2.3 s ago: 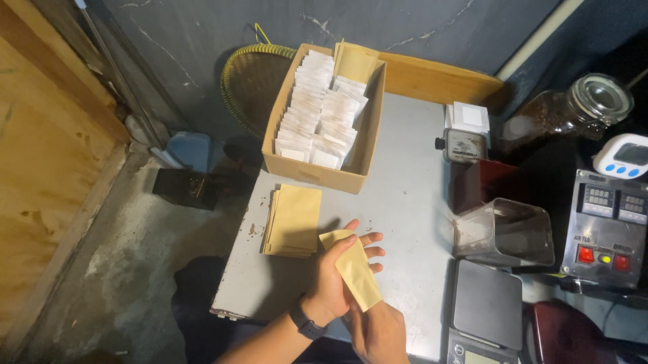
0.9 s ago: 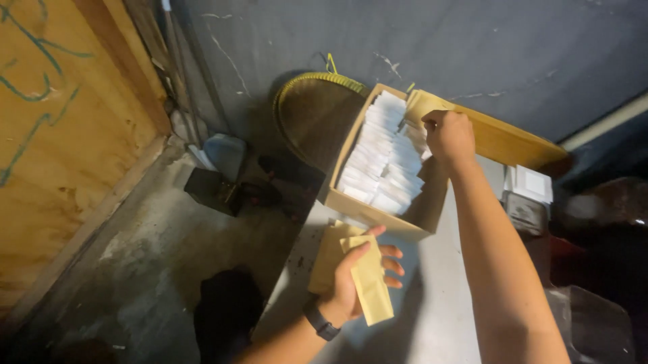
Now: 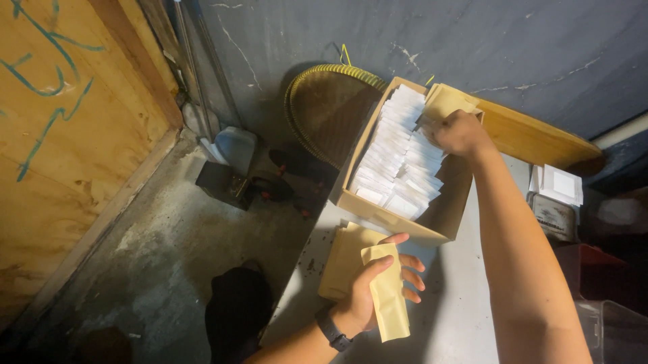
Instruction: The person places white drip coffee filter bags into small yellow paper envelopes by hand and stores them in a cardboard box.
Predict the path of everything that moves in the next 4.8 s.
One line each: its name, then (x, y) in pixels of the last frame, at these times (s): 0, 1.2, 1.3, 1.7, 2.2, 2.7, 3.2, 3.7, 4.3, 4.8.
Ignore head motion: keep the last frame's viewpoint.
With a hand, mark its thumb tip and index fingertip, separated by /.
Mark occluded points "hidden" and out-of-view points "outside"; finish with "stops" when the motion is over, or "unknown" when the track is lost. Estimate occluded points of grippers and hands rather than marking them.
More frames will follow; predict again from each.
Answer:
small yellow paper envelope: (387, 291) (390, 293) (389, 292) (385, 287) (380, 272) (395, 280) (402, 299) (407, 310) stops
white drip coffee filter bag: (430, 131) (431, 125) (433, 125) (471, 132) (482, 269) (463, 333) (466, 333) (476, 339) stops
left hand: (391, 259)/(408, 238) (397, 261)/(411, 242) (396, 260)/(410, 240) (390, 255)/(405, 239) (367, 237)/(396, 232) (377, 252)/(395, 235) (390, 281)/(400, 252) (397, 302)/(406, 268) (396, 300)/(409, 274) (390, 289)/(410, 271)
right hand: (430, 126)/(445, 144) (439, 125)/(441, 130) (445, 124)/(445, 124) (496, 132)/(501, 129) (511, 273)/(491, 261) (472, 339)/(477, 326) (444, 361)/(462, 327) (448, 354)/(470, 334) (448, 351)/(465, 331) (446, 349)/(465, 331)

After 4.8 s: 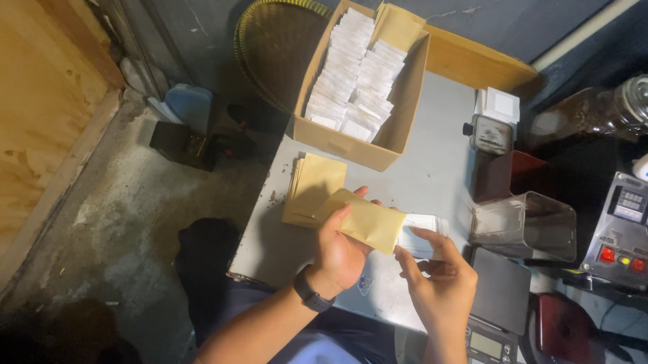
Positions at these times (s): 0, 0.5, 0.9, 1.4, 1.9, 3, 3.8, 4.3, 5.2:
small yellow paper envelope: (364, 220) (368, 223) (365, 220) (385, 223) (380, 225) (410, 230) (410, 236) stops
white drip coffee filter bag: (420, 235) (430, 236) (429, 233) (455, 249) (394, 282) (437, 271) (425, 272) (424, 271) hidden
left hand: (347, 206)/(366, 190) (359, 220)/(373, 190) (366, 224)/(371, 182) (388, 226)/(402, 191) (377, 203)/(397, 211) (416, 268)/(420, 240) (405, 265)/(400, 269) (413, 271)/(406, 278) (427, 267)/(419, 275)
right hand: (398, 249)/(414, 233) (409, 250)/(420, 235) (419, 253)/(417, 236) (427, 251)/(439, 241) (405, 305)/(398, 268) (449, 274)/(445, 261) (427, 281)/(425, 285) (431, 283)/(429, 282) (435, 271)/(436, 265)

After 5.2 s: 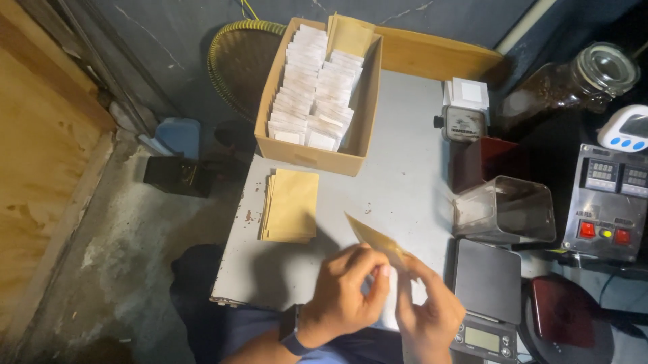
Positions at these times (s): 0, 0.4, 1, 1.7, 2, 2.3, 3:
small yellow paper envelope: (377, 241) (374, 261) (373, 282) (369, 273) (370, 272) (368, 259) (374, 257)
left hand: (384, 266)/(381, 274) (370, 254)/(375, 246) (368, 275)/(377, 272) (368, 255)/(375, 256) (369, 253)/(378, 252) (362, 243)/(366, 247) (362, 238)/(371, 229)
right hand: (407, 267)/(406, 262) (401, 272)/(395, 262) (395, 284)/(390, 289) (395, 276)/(386, 293) (401, 284)/(374, 295) (371, 284)/(376, 265) (388, 256)/(395, 253)

